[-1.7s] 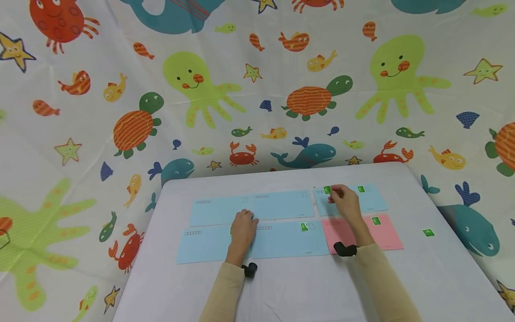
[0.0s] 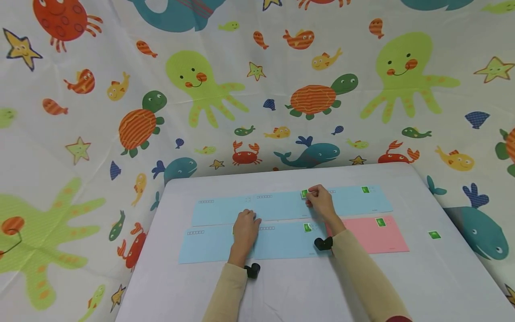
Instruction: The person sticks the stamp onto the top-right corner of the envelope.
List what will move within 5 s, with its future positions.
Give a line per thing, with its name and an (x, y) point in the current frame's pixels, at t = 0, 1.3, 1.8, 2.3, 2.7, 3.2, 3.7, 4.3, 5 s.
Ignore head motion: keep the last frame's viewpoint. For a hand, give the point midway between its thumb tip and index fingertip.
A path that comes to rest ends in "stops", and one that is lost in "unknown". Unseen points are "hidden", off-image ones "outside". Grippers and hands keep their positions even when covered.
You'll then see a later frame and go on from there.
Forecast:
right hand: (304, 193) (300, 193) (300, 192) (301, 193) (300, 194) (302, 192) (305, 191) (313, 190) (329, 194)

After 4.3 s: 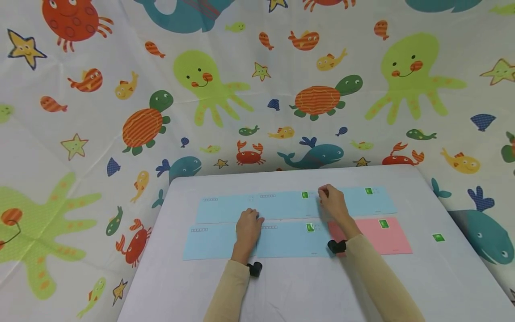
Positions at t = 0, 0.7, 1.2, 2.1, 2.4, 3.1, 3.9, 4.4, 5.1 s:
right hand: (315, 191) (331, 195) (345, 197) (362, 202) (369, 204) (387, 211) (412, 217) (423, 221) (428, 230)

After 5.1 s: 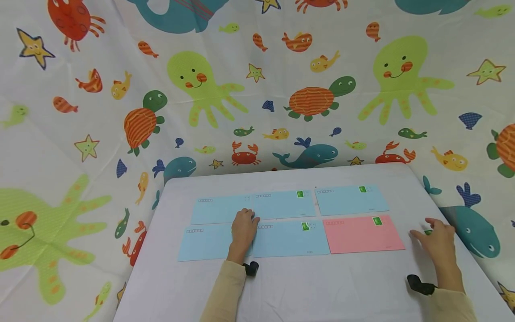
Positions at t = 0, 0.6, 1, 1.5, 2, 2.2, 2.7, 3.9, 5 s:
left hand: (252, 217) (252, 217) (252, 217) (252, 217) (252, 216) (252, 217) (251, 215) (210, 213) (192, 220)
right hand: (420, 227) (427, 229) (429, 232) stops

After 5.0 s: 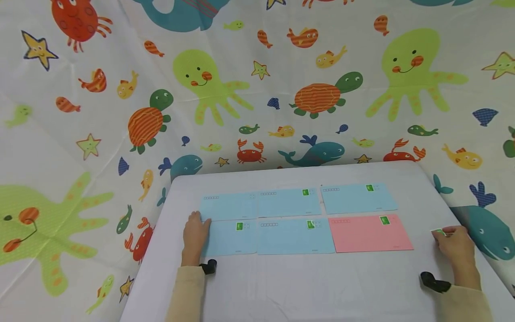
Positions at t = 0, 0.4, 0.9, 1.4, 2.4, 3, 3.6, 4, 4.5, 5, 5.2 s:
green postage stamp: (439, 233) (438, 233) (439, 235) (439, 234) (429, 226) (423, 220) (412, 216) (407, 213) (397, 211) (385, 207) (381, 205)
right hand: (440, 235) (441, 234) (444, 234) (444, 234) (434, 226) (426, 222) (415, 218) (410, 215) (399, 213) (387, 209) (382, 208)

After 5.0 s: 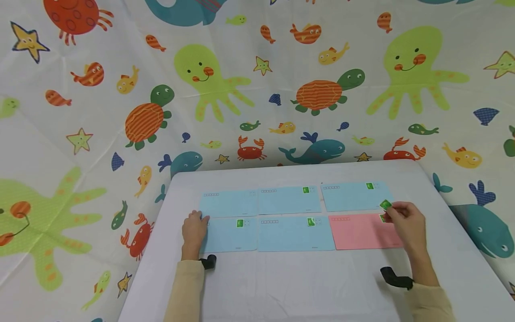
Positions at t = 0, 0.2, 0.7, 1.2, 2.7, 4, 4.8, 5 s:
green postage stamp: (385, 205) (382, 203) (371, 200) (354, 196) (315, 190) (290, 186) (280, 187) (276, 188)
right hand: (388, 207) (383, 206) (372, 203) (354, 198) (314, 192) (288, 187) (279, 186) (276, 187)

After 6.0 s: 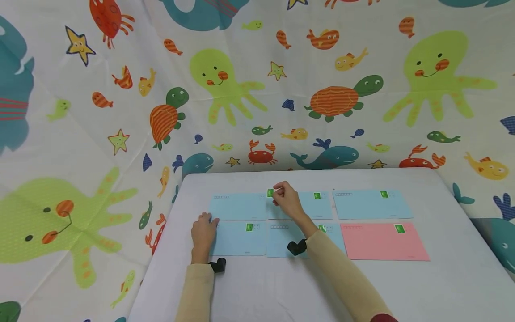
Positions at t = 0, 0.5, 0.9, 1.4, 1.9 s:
green postage stamp: (270, 192) (264, 193) (260, 195) (258, 197) hidden
right hand: (269, 191) (263, 191) (258, 194) (256, 196) unknown

